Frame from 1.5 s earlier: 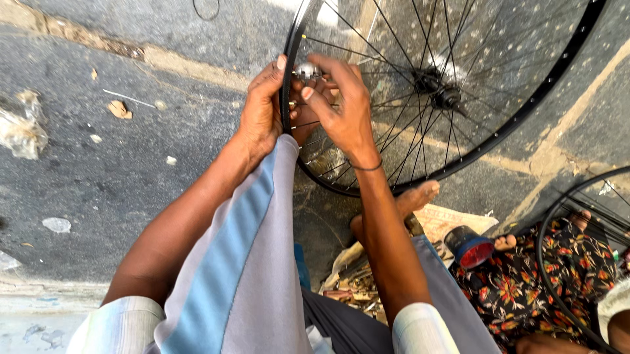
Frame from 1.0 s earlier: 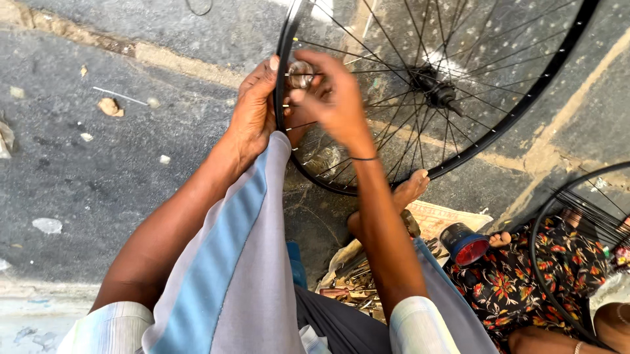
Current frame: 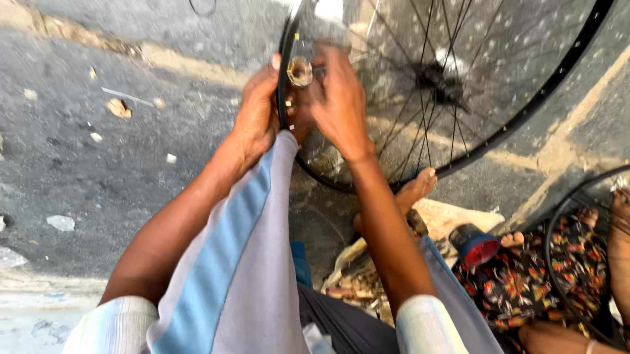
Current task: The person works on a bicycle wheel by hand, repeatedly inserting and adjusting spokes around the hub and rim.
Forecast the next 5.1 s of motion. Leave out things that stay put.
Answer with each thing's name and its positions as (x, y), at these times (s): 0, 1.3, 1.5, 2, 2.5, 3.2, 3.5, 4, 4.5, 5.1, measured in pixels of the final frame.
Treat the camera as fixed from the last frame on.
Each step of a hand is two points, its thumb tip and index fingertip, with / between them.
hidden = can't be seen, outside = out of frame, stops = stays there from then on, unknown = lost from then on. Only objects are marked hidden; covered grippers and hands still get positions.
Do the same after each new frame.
left hand: (278, 65)/(291, 69) (276, 60)/(292, 63) (278, 58)/(292, 62) (259, 24)/(280, 39) (273, 56)/(287, 62) (274, 50)/(290, 65) (276, 55)/(290, 63) (278, 61)/(289, 64) (282, 36)/(286, 49) (275, 59)/(288, 67)
right hand: (314, 78)/(316, 44) (305, 78)/(305, 45) (308, 83)/(313, 69) (301, 80)/(309, 74) (299, 78)/(300, 52) (301, 81)/(310, 74) (304, 81)/(312, 71) (300, 90)/(294, 62) (309, 81)/(316, 77) (313, 83)/(311, 72)

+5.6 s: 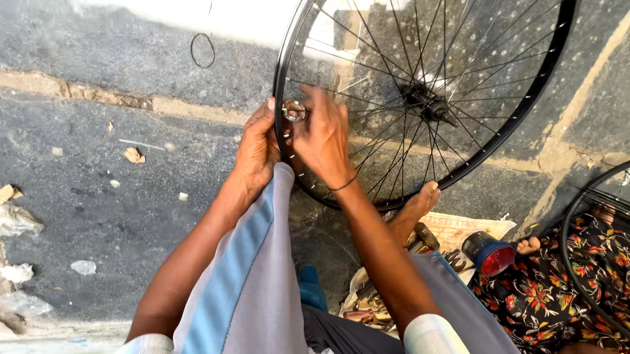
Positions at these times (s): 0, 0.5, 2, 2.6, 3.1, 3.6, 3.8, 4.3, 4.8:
black spoked bicycle wheel: (425, 101) (426, 99) (418, 98) (419, 100) (413, 98) (422, 99) stops
round silver spoke wrench: (293, 110) (295, 110) (291, 111) (291, 111) (321, 86) (294, 102) (289, 103) stops
left hand: (271, 100)/(287, 103) (271, 100)/(285, 104) (267, 94)/(283, 104) (268, 99)/(289, 101) (265, 70)/(273, 90) (270, 93)/(285, 100) (267, 94)/(284, 94) stops
right hand: (302, 118)/(306, 86) (301, 121)/(309, 105) (294, 120)/(296, 87) (304, 119)/(303, 81) (314, 97)/(326, 82) (294, 110)/(305, 92) (289, 120)/(288, 89) (286, 114)/(294, 75) (290, 112)/(299, 85)

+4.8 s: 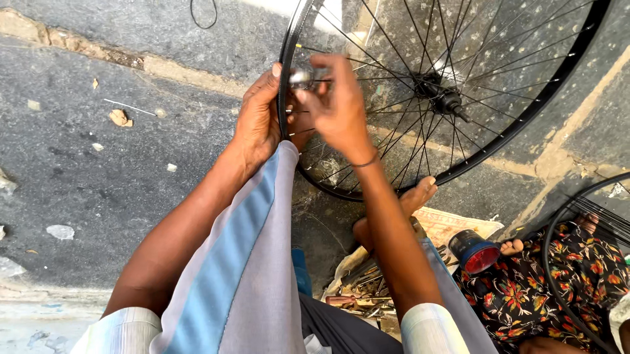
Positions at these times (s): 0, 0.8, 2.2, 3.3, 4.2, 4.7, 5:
right hand: (299, 92)/(313, 64) (296, 95)/(308, 57) (296, 84)/(299, 68) (302, 102)/(307, 67) (300, 85)/(315, 59) (304, 93)/(312, 86) (305, 90)/(312, 79)

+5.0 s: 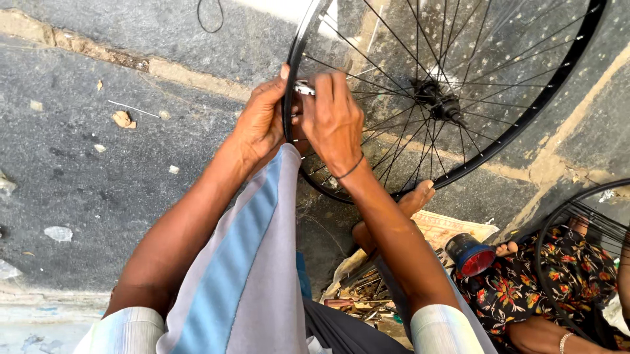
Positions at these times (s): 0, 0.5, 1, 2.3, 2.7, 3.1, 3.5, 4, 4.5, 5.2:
round silver spoke wrench: (304, 88) (306, 87) (322, 93) (309, 86) (304, 86) (359, 91) (304, 95) (307, 98) (307, 96) (302, 94)
left hand: (287, 68)/(301, 80) (289, 67)/(307, 80) (287, 48)/(296, 69) (285, 72)/(300, 77) (281, 68)/(295, 74) (286, 52)/(293, 63) (281, 81)/(297, 84) (284, 80)/(302, 90) (285, 85)/(298, 93) (282, 84)/(297, 92)
right hand: (308, 94)/(315, 84) (308, 95)/(316, 87) (316, 97)/(327, 90) (309, 100)/(319, 79) (297, 101)/(307, 90) (350, 104)/(370, 90) (309, 105)/(309, 95) (319, 108)/(323, 69) (314, 111)/(318, 96) (307, 106)/(312, 96)

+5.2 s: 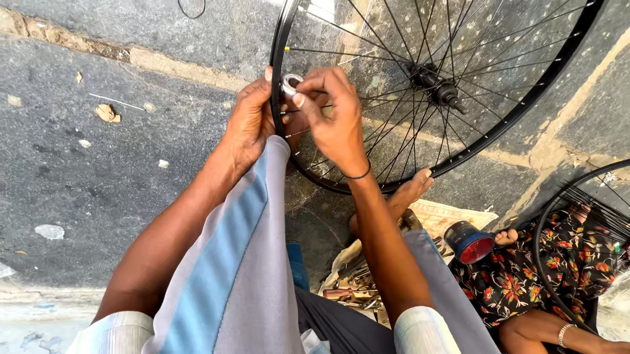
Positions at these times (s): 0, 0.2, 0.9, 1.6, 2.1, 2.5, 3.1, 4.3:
round silver spoke wrench: (291, 85) (293, 86) (295, 84) (298, 84) (298, 84) (300, 74) stops
left hand: (271, 73)/(287, 81) (268, 72)/(285, 78) (267, 70)/(293, 75) (274, 65)/(294, 76) (258, 49)/(282, 71) (270, 58)/(280, 72) (272, 61)/(287, 72) (255, 33)/(281, 47)
right hand: (296, 97)/(302, 87) (303, 94)/(307, 54) (299, 88)/(314, 71) (300, 103)/(303, 89) (294, 98)/(302, 82) (310, 82)/(311, 57) (300, 88)/(309, 72) (294, 86)/(302, 76)

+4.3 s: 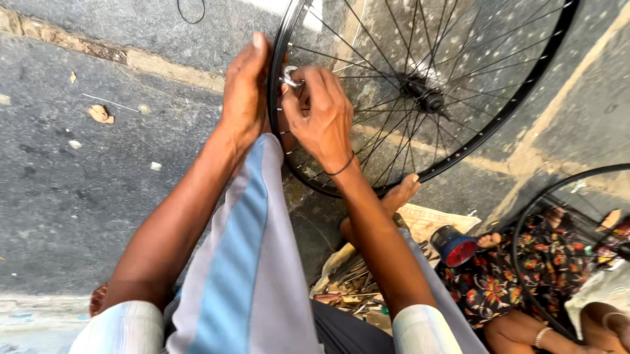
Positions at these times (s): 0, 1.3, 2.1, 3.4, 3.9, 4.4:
black spoked bicycle wheel: (421, 92) (395, 84) (394, 83) (387, 84) (396, 84) (405, 80)
round silver spoke wrench: (291, 77) (329, 77) hidden (317, 72) (324, 75) (289, 77)
left hand: (254, 37)/(277, 52) (254, 63)/(266, 93) (267, 64)/(288, 71) (273, 70)/(280, 81) (274, 73)/(279, 78) (278, 71)/(288, 76)
right hand: (290, 89)/(298, 79) (320, 90)/(335, 74) (288, 81)/(290, 68) (312, 87)/(316, 74) (310, 88)/(332, 77) (291, 85)/(305, 80)

